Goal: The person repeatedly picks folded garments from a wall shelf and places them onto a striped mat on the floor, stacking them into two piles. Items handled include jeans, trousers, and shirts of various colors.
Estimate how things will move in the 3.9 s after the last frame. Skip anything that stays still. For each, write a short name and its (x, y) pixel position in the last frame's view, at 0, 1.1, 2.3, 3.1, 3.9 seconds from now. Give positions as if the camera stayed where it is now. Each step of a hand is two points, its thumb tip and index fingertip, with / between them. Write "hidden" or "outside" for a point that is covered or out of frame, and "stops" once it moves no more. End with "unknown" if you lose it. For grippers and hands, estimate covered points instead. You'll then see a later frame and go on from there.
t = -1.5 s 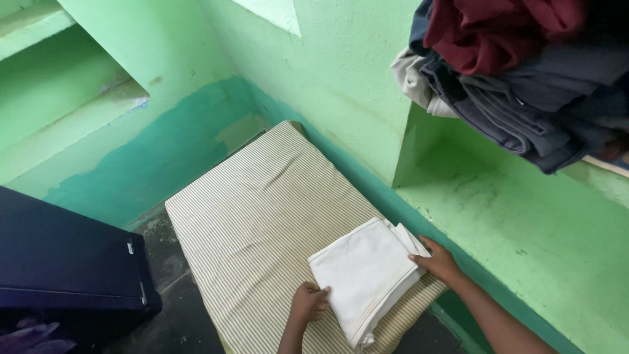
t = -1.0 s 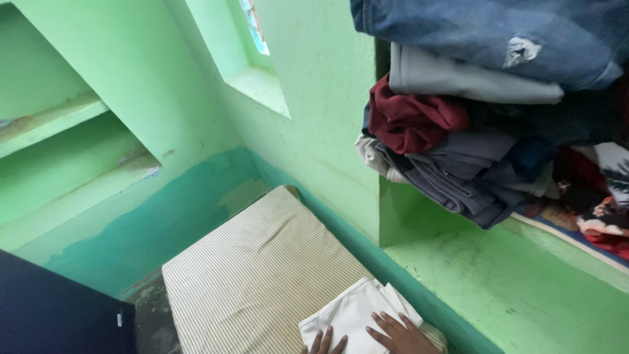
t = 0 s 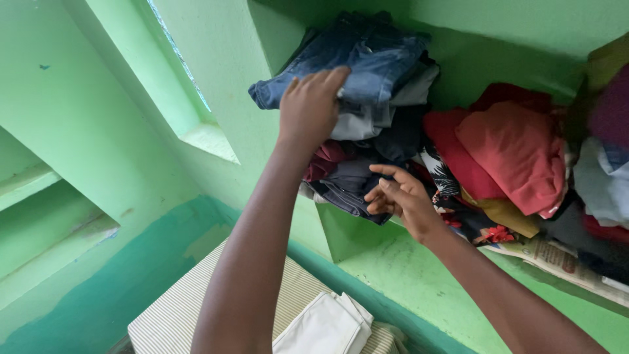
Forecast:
blue folded jeans: (349, 64) (319, 198) (299, 342) (307, 338) (307, 338)
light grey track pants: (378, 110) (378, 110) (378, 110) (378, 110) (348, 84)
left hand: (331, 95)/(347, 67) (254, 255)/(262, 248) outside/(314, 353) (331, 164)/(345, 115) (363, 127)/(379, 78)
right hand: (383, 181)/(372, 171) (352, 192)/(315, 189) outside/(328, 337) (345, 225)/(340, 215) (387, 193)/(379, 195)

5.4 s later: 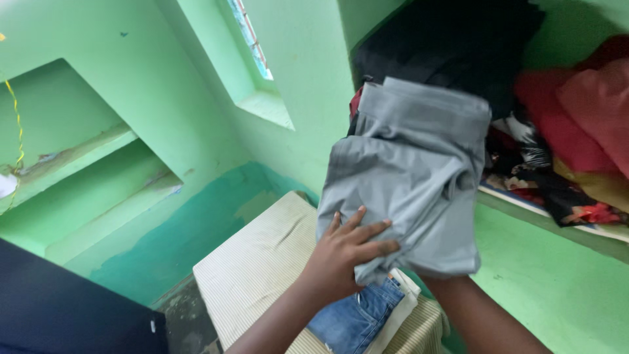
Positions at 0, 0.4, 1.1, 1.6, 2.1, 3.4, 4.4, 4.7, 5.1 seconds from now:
light grey track pants: (408, 182) (364, 265) (353, 315) (352, 318) (368, 318) (306, 297) (374, 302) (380, 308) (374, 311)
left hand: (382, 276)/(397, 243) (328, 341)/(349, 315) (319, 335)/(322, 322) (325, 299)/(334, 298) outside (171, 345)/(170, 348) outside outside outside
right hand: (420, 195)/(397, 191) (367, 262)/(353, 261) (389, 279)/(394, 279) (379, 288)/(391, 274) (396, 272)/(403, 267) (365, 222)/(367, 209) (446, 215)/(456, 201) (453, 222)/(464, 206) (437, 222)/(447, 206)

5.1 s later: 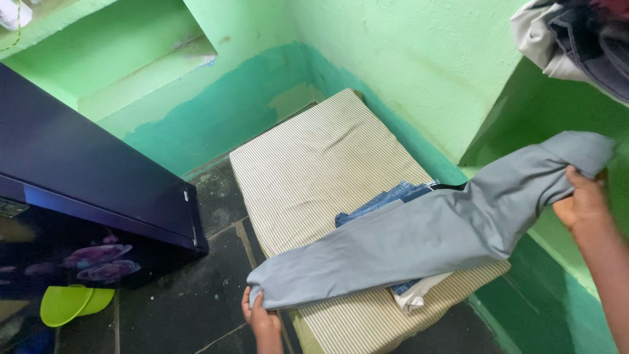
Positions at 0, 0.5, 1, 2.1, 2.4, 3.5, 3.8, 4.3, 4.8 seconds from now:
light grey track pants: (418, 239) (376, 251) (331, 270) (430, 235) (386, 250) (407, 236) (419, 232) (515, 239) (515, 239)
left hand: (260, 293)/(248, 288) (270, 297)/(269, 295) (245, 298)/(270, 297) (371, 286)/(369, 277) (346, 273)/(359, 276) (384, 260)/(345, 243) (420, 269)/(402, 216) (440, 226)/(427, 182) outside
right hand: (568, 166)/(589, 149) (439, 208)/(434, 191) (306, 302)/(302, 276) (501, 185)/(511, 171) (406, 234)/(400, 209) (418, 215)/(417, 191) (413, 234)/(416, 207) (496, 174)/(507, 140) outside

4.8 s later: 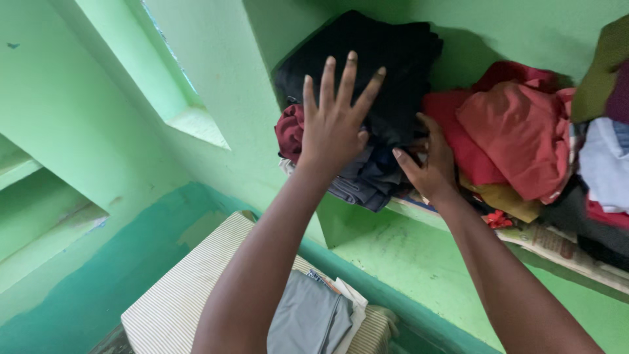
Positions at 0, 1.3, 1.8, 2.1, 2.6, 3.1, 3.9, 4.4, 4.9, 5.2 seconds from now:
black folded trousers: (364, 74) (366, 41) (421, 131) (393, 212) (292, 325) (298, 336) (302, 308) stops
grey shorts with orange stripes: hidden (349, 72) (349, 72) (349, 72) (349, 72) (349, 72) (349, 72) (349, 72) (349, 72) (384, 49)
left hand: (363, 130)/(379, 72) (328, 72)/(354, 40) (333, 151)/(381, 129) (307, 276)/(334, 272) outside outside/(295, 319) outside/(292, 308) (300, 335)/(288, 307) (392, 133)/(442, 54) (358, 65)/(367, 31)
right hand: (398, 153)/(419, 118) (406, 149)/(401, 141) (394, 134)/(390, 133) (367, 187)/(361, 186) (379, 288)/(379, 288) outside/(302, 300) (307, 328)/(294, 298) (364, 134)/(373, 103) (366, 139)/(387, 102) (370, 144)/(393, 112)

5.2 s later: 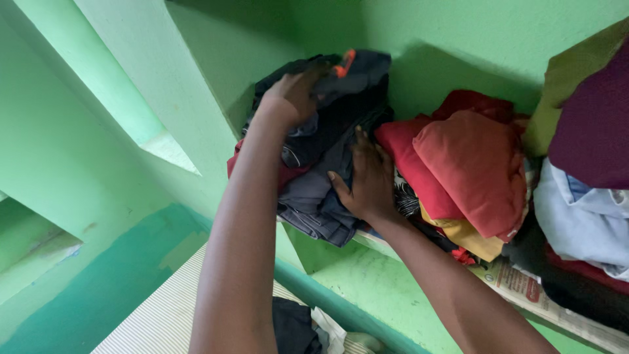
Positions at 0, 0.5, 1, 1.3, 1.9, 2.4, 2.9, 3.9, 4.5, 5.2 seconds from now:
grey shorts with orange stripes: (339, 84) (336, 118) (332, 269) (252, 318) outside outside outside (154, 349) stops
left hand: (318, 98)/(326, 65) (285, 146)/(303, 105) outside/(308, 317) outside/(250, 340) outside outside/(228, 344) outside (238, 320)/(218, 295) (314, 157)/(306, 111) (296, 145)/(325, 126)
right hand: (332, 175)/(353, 143) (337, 175)/(356, 147) (341, 256)/(334, 259) (281, 306)/(274, 315) (253, 338)/(242, 351) (266, 331)/(248, 341) (283, 336)/(260, 352) (282, 288)/(285, 272) (347, 250)/(340, 249) (341, 259)/(332, 257)

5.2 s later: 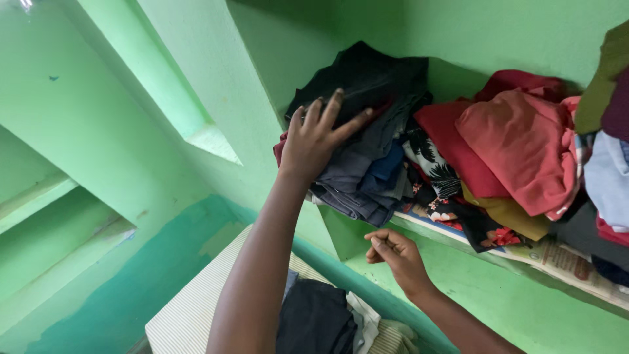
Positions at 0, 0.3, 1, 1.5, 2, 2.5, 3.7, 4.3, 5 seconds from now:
charcoal shorts with white piping: (359, 84) (359, 83) (371, 95) (296, 186) (271, 342) (260, 288) stops
maroon garment: (281, 148) (281, 148) (281, 148) (281, 148) (281, 148) (281, 148) (281, 148) (281, 148) (341, 103)
left hand: (336, 127)/(366, 107) (358, 123)/(352, 81) (323, 170)/(344, 133) (260, 254)/(277, 236) (220, 349)/(242, 348) (209, 320)/(182, 330) (292, 332)/(283, 310) (366, 139)/(345, 95) (324, 153)/(324, 117)
right hand: (376, 240)/(366, 238) (379, 232)/(371, 231) (411, 97)/(369, 84) (338, 183)/(298, 175) (286, 301)/(286, 305) (276, 266)/(283, 248) (314, 294)/(316, 277) (372, 131)/(353, 95) (378, 135)/(365, 118)

